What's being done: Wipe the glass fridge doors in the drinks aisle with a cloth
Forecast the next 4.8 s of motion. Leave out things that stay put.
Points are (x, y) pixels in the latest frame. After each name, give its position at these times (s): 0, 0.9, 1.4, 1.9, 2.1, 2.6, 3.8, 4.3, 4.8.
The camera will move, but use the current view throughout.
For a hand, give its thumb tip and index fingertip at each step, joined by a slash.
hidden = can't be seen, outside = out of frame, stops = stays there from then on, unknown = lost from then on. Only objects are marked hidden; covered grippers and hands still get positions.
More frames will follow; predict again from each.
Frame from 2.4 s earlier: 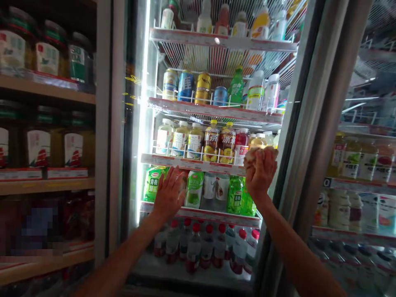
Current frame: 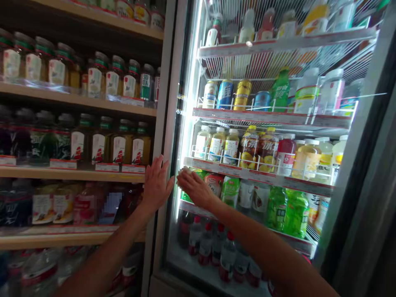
crumpled beige cloth: (184, 177) (235, 230) (268, 230) (328, 236) (310, 272) (290, 238) (251, 209) (235, 212) (245, 222)
left hand: (173, 177)/(170, 161) (207, 233)/(209, 214) (240, 248)/(244, 228) (247, 248)/(249, 228) (249, 257)/(250, 236) (299, 267)/(298, 244) (247, 220)/(256, 212) (238, 223)/(245, 216) (247, 232)/(254, 227)
right hand: (188, 191)/(178, 183) (242, 240)/(228, 231) (272, 245)/(261, 231) (318, 250)/(320, 234) (306, 273)/(311, 260) (307, 266)/(302, 239) (306, 215)/(309, 199) (306, 218)/(308, 203) (305, 218)/(307, 203)

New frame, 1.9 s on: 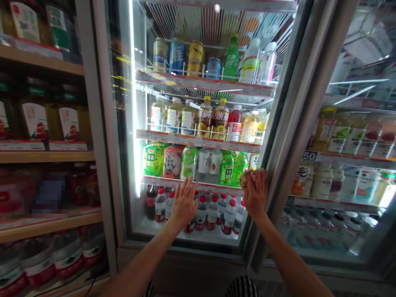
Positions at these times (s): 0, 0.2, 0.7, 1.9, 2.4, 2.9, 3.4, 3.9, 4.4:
crumpled beige cloth: (251, 178) (238, 204) (225, 183) (199, 169) (187, 173) (195, 181) (165, 168) (141, 147) (141, 131)
left hand: (195, 199)/(197, 184) (196, 205)/(197, 189) (229, 201)/(229, 186) (196, 178)/(202, 170) (189, 182)/(194, 175) (196, 188)/(202, 183) (170, 176)/(168, 166) (150, 153)/(142, 143) (148, 138)/(141, 127)
right hand: (245, 189)/(245, 177) (237, 206)/(238, 196) (232, 198)/(232, 182) (238, 166)/(240, 153) (238, 168)/(239, 156) stops

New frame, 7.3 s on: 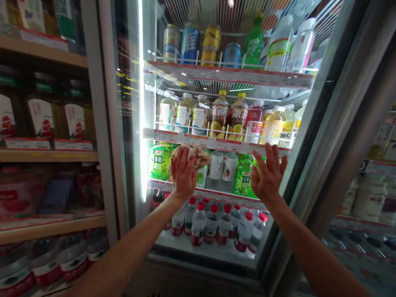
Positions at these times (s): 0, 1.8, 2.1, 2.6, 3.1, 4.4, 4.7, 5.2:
crumpled beige cloth: (192, 158) (147, 165) (186, 180) (189, 190) (176, 184) (202, 147) (153, 116) (183, 96)
left hand: (196, 169)/(199, 158) (168, 176)/(161, 163) (185, 192)/(188, 181) (189, 199)/(193, 189) (180, 197)/(180, 186) (195, 153)/(202, 145) (162, 127)/(157, 112) (191, 113)/(190, 95)
right hand: (252, 167)/(253, 151) (242, 165)/(240, 151) (243, 165)/(240, 152) (242, 166)/(240, 152) (241, 165)/(239, 152) (260, 136)/(265, 117) (263, 135)/(268, 116) (265, 135)/(270, 116)

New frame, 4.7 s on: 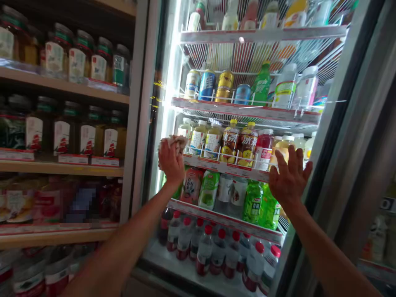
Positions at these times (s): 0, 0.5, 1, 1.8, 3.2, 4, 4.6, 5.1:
crumpled beige cloth: (174, 145) (201, 131) (231, 143) (237, 114) (213, 94) (180, 102) (172, 101) (208, 116)
left hand: (180, 155)/(177, 142) (206, 144)/(206, 130) (227, 153)/(234, 142) (233, 122)/(239, 110) (215, 106)/(214, 91) (188, 110)/(183, 98) (182, 109)/(176, 97) (210, 125)/(210, 112)
right hand: (271, 167)/(276, 151) (273, 168)/(277, 152) (278, 150)/(285, 132) (291, 136)/(300, 119) (290, 137)/(299, 119) (274, 128)/(280, 110) stops

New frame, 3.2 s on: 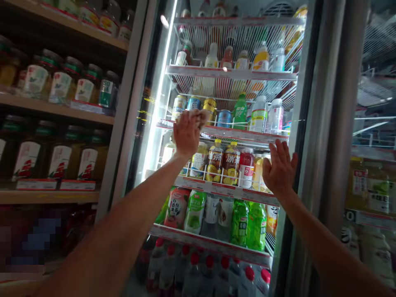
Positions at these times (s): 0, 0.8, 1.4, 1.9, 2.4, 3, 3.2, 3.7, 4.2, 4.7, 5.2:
crumpled beige cloth: (196, 120) (166, 126) (157, 125) (192, 139) (213, 156) (226, 170) (184, 156) (211, 176) (207, 182) (170, 176) (159, 183)
left hand: (198, 131)/(197, 117) (173, 133)/(168, 122) (167, 132)/(162, 121) (193, 148)/(194, 135) (209, 165)/(213, 153) (218, 179)/(226, 169) (186, 167)/(188, 154) (207, 186)/(215, 176) (205, 193)/(211, 182) (175, 187)/(174, 173) (170, 193)/(169, 179)
right hand: (264, 159)/(269, 143) (250, 151)/(253, 135) (250, 152)/(254, 136) (252, 152)/(253, 137) (244, 163)/(244, 147) (245, 163)/(245, 148) (245, 168)/(244, 153) (243, 172)/(243, 157) (239, 177)/(240, 162) (236, 184)/(236, 170) (231, 196)/(229, 182)

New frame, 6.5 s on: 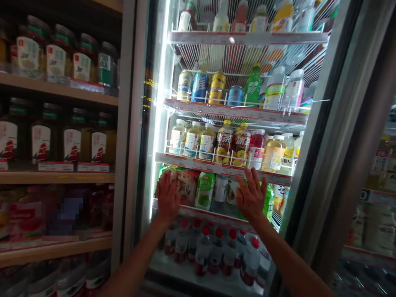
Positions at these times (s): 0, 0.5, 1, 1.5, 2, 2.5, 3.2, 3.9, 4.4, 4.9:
crumpled beige cloth: (170, 177) (206, 210) (188, 200) (174, 191) (164, 191) (188, 180) (176, 159) (197, 154) (208, 153) (228, 151)
left hand: (181, 190)/(180, 178) (200, 214)/(209, 207) (193, 213)/(196, 202) (183, 202)/(182, 190) (174, 201)/(170, 190) (189, 190)/(192, 179) (185, 167)/(182, 153) (203, 165)/(204, 151) (207, 163)/(207, 148) (210, 183)/(202, 164)
right hand: (238, 189)/(235, 176) (231, 201)/(226, 188) (230, 201)/(226, 190) (229, 203)/(225, 190) (232, 208)/(227, 196) (243, 207)/(240, 193) (247, 206)/(245, 191) (247, 206)/(245, 191) (248, 209)/(248, 192) (207, 171)/(211, 157)

